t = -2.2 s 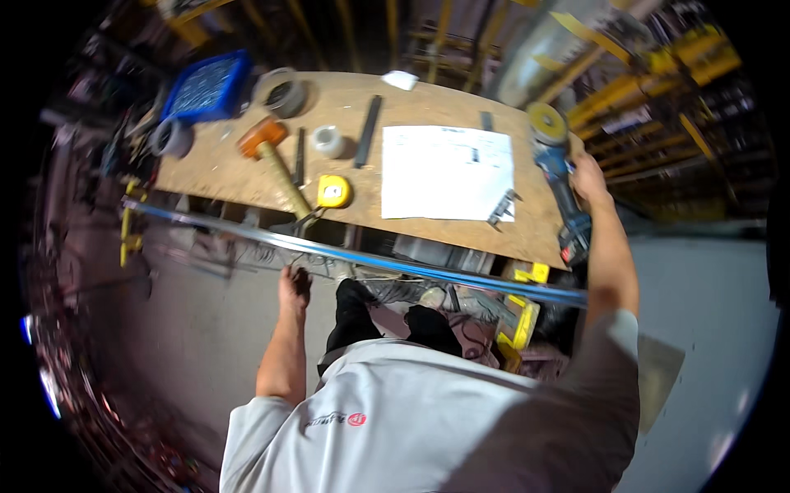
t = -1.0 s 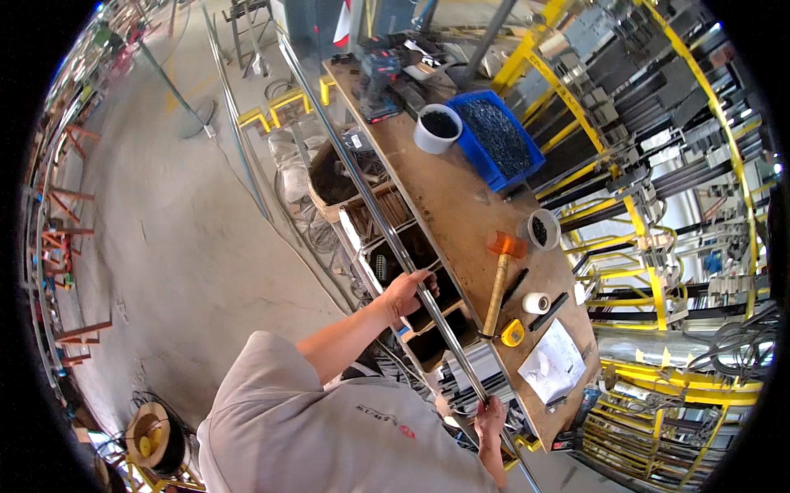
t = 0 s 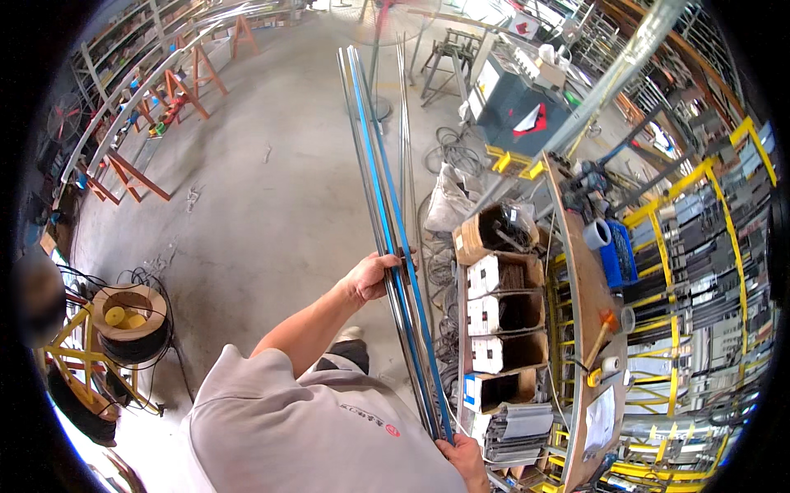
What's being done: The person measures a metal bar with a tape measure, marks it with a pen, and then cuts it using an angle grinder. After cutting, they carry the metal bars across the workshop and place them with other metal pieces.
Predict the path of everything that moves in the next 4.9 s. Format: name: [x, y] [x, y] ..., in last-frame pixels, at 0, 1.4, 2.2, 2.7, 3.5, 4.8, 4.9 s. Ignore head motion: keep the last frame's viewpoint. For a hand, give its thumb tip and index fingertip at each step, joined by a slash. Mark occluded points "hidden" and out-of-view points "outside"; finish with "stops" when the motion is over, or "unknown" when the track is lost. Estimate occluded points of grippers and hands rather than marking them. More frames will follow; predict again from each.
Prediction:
bundle of long metal bars with blue film: [397, 265] [304, 183] [405, 241] [380, 232] [347, 228] [292, 154] [290, 153]
white paper sheet with drawing: [600, 422] [600, 422] [600, 422] [600, 422] [600, 426] [619, 344] [601, 336]
left hand: [401, 260]/[413, 252] [249, 30]/[257, 37] [440, 85]/[422, 96] [400, 74]/[391, 85] [327, 81]/[327, 94] [298, 116]/[304, 124] [301, 124]/[307, 132]
right hand: [440, 441]/[439, 447] [327, 237]/[341, 230] [578, 399]/[583, 408] [578, 395]/[583, 408] [591, 403]/[598, 410] [594, 344]/[595, 347] [579, 338]/[581, 341]

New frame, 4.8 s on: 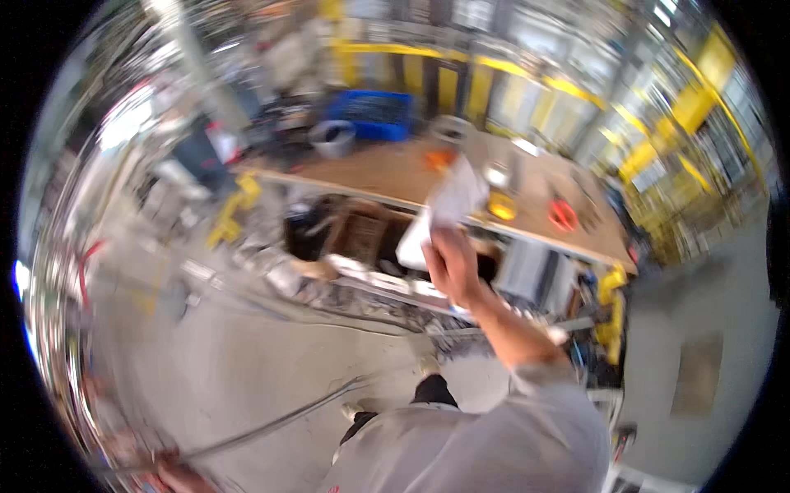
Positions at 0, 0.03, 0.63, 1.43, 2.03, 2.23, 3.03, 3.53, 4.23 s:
bundle of long metal bars with blue film: [185, 457] [183, 459] [155, 489] [93, 386] [49, 329] [46, 301] [65, 205] [85, 157] [129, 89]
white paper sheet with drawing: [444, 210] [413, 247] [209, 394] [105, 362] [148, 329] [138, 331] [116, 248] [130, 173] [162, 142]
left hand: [155, 457]/[160, 452] [160, 458]/[166, 453] [149, 481]/[154, 485] unknown
right hand: [427, 247]/[432, 244] [404, 275]/[410, 272] [209, 382]/[203, 358] [109, 378]/[106, 370] [147, 335]/[149, 336] [138, 333]/[139, 334] [118, 248]/[118, 249] [136, 165]/[138, 166] [164, 141]/[165, 142]

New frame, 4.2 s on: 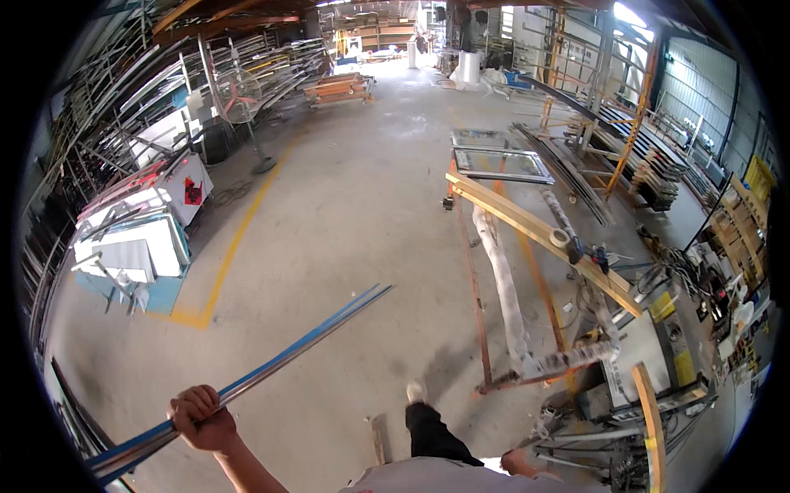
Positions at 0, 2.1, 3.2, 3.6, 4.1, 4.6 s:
bundle of long metal bars with blue film: [204, 408] [363, 63] [396, 58] [404, 57] [409, 57] [416, 56]
white paper sheet with drawing: [494, 465] [420, 124] [428, 89] [436, 83] [429, 62] [427, 60]
left hand: [174, 403]/[195, 421] [364, 61]/[364, 64] [397, 58]/[397, 58] [406, 57]/[405, 57] [411, 57]/[410, 57] [416, 56]/[416, 55]
right hand: [500, 460]/[501, 459] [425, 122]/[426, 121] [433, 85]/[435, 87] [433, 82]/[434, 84] [424, 62]/[423, 64] [426, 59]/[427, 61]

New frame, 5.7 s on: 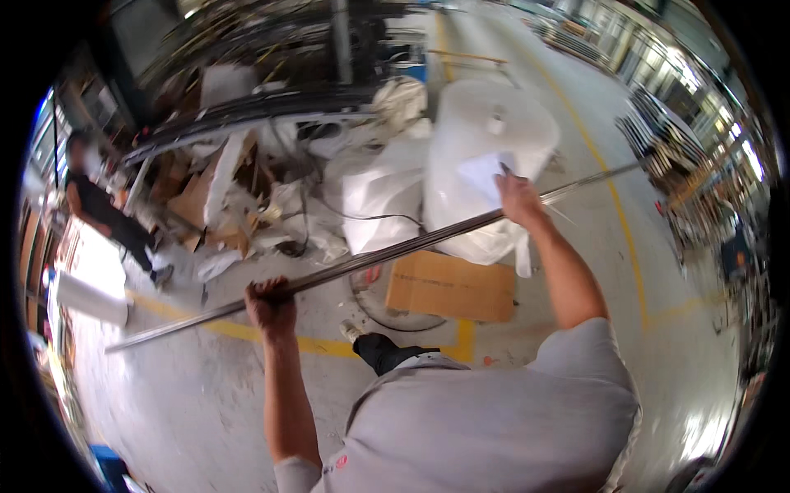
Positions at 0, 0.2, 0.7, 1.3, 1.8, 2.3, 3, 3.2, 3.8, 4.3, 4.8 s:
bundle of long metal bars with blue film: [364, 261] [293, 266] [228, 206] [179, 181] [170, 171] [170, 168] [179, 175] [185, 185] [210, 193] [202, 179] [204, 183]
white paper sheet with drawing: [486, 176] [475, 187] [355, 193] [184, 162] [169, 144] [174, 134] [227, 101] [236, 107] stops
left hand: [251, 279]/[258, 294] [256, 256]/[257, 262] [211, 192]/[210, 196] [177, 176]/[177, 178] [177, 174]/[177, 175] [177, 179]/[177, 181] [166, 180]/[170, 166] [167, 187]/[169, 179] [170, 185]/[170, 185] stops
right hand: [500, 180]/[504, 170] [460, 213]/[467, 210] [354, 191]/[369, 190] [184, 169]/[193, 172] [171, 141]/[178, 141] [182, 133]/[190, 131] [230, 111]/[233, 113] [241, 117]/[243, 121] [237, 118]/[241, 125] [205, 170]/[203, 176] [208, 173]/[205, 177]

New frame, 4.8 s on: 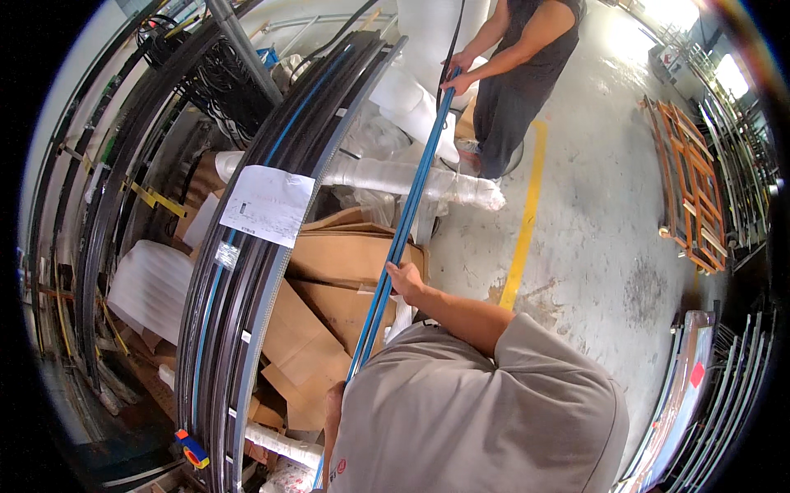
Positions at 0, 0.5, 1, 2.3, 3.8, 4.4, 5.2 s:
bundle of long metal bars with blue film: [383, 293] [390, 284] [392, 301] [371, 303] [414, 243] [423, 227] [424, 226]
left hand: [348, 386]/[347, 385] [347, 384]/[344, 383] [350, 404]/[345, 399] [351, 407]/[332, 407] [406, 239]/[408, 250] [420, 251]/[413, 252] [413, 259]/[406, 257]
right hand: [387, 264]/[388, 276] [387, 265]/[387, 270] [397, 260]/[398, 265] [475, 279]/[478, 286] [460, 134]/[454, 143] [462, 136]/[460, 147] [455, 128]/[454, 136]

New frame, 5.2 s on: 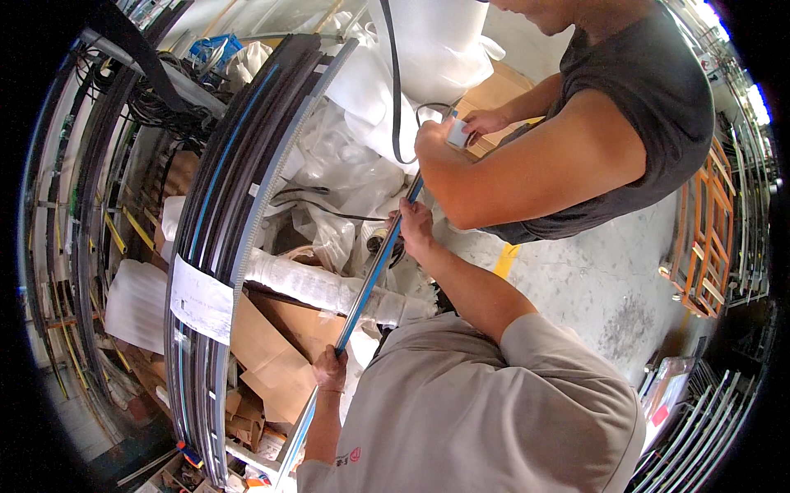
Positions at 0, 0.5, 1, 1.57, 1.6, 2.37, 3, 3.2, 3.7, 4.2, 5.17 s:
bundle of long metal bars with blue film: [346, 335] [345, 334] [347, 332] [349, 336] [347, 337] [347, 329] [343, 332] [344, 332] [344, 335] [345, 329] [327, 384]
left hand: [341, 352]/[333, 351] [342, 350]/[333, 356] [342, 346]/[337, 353] [344, 345]/[342, 350] [345, 345]/[342, 350] [341, 343]/[337, 351] [340, 342]/[335, 351] [340, 342]/[335, 351] [340, 343]/[334, 352] [339, 346]/[335, 352] [356, 334]/[349, 334]
right hand: [402, 198]/[401, 207] [399, 197]/[396, 203] [399, 197]/[397, 204] [406, 192]/[404, 199] [407, 192]/[405, 199] [400, 195]/[400, 202] [397, 195]/[395, 203] [396, 195]/[394, 202] [396, 196]/[394, 204] [395, 197]/[393, 206] [365, 330]/[347, 320]

